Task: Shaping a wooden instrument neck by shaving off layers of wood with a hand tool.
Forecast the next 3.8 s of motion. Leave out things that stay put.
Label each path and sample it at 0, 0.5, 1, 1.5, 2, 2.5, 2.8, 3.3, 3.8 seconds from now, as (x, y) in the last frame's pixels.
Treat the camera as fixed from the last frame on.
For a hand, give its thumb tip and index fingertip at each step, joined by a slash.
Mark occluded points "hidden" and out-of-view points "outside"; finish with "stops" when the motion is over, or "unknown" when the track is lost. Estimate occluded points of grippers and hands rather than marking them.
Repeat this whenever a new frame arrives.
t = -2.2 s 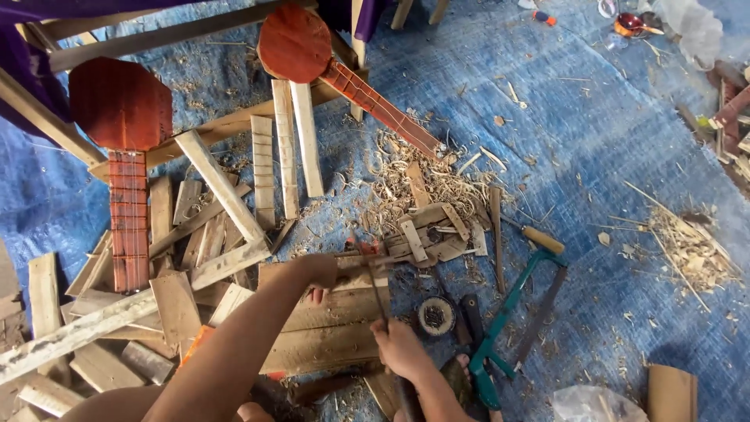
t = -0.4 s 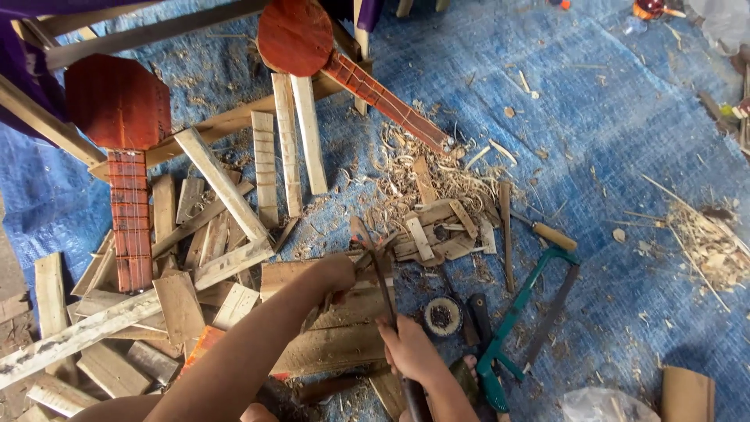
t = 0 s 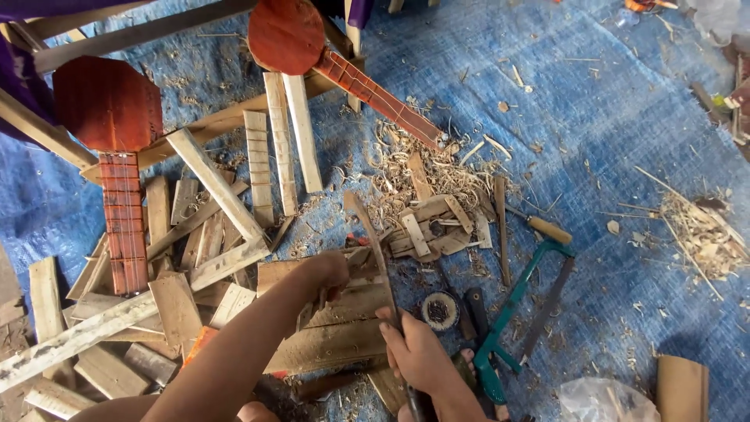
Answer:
long machete with dark handle: (391, 302) (392, 300) (399, 299) (395, 301) (392, 317) stops
right hand: (383, 325)/(376, 318) (382, 328)/(373, 318) (389, 327)/(379, 316) (381, 331)/(390, 336) (380, 328)/(385, 335) (379, 342)/(379, 337) (376, 334)/(377, 327) (383, 327)/(382, 329) (383, 332)/(382, 326)

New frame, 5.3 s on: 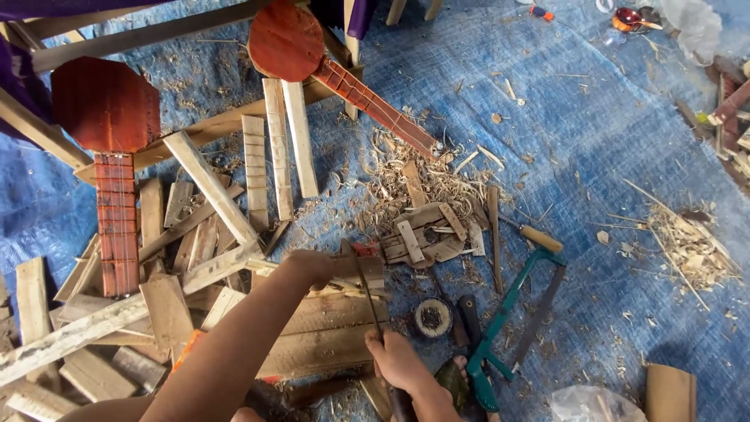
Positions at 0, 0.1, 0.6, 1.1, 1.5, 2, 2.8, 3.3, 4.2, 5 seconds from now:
long machete with dark handle: (377, 324) (378, 315) (375, 319) (373, 326) (372, 317) (377, 308) (372, 318) (374, 321) (374, 312) (367, 320)
unfinished wooden instrument neck piece: (328, 281) (329, 276) (326, 278) (325, 284) (325, 279) (324, 279) (325, 275) (326, 278) (327, 307) (323, 313)
left hand: (312, 281)/(327, 272) (309, 281)/(331, 268) (314, 283)/(323, 274) (310, 285)/(331, 267) (311, 284)/(320, 273) (308, 281)/(331, 264) (310, 283)/(334, 269) (310, 287)/(327, 270) (335, 317)/(335, 316) (329, 313)/(334, 324)
right hand: (364, 336)/(368, 356) (364, 337)/(364, 344) (364, 342)/(366, 350) (361, 340)/(355, 347) (362, 338)/(353, 343) (369, 336)/(357, 337) (360, 339)/(363, 351) (364, 334)/(371, 349) (361, 334)/(363, 337) (353, 332)/(357, 350)

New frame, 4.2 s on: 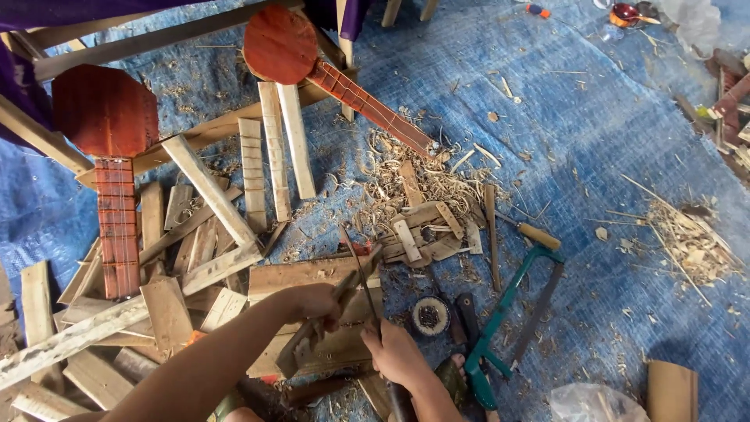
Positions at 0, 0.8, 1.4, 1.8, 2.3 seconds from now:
left hand: (335, 320)/(336, 319) (330, 316)/(335, 327) (337, 317)/(341, 326) (331, 312)/(339, 327) (326, 308)/(329, 314)

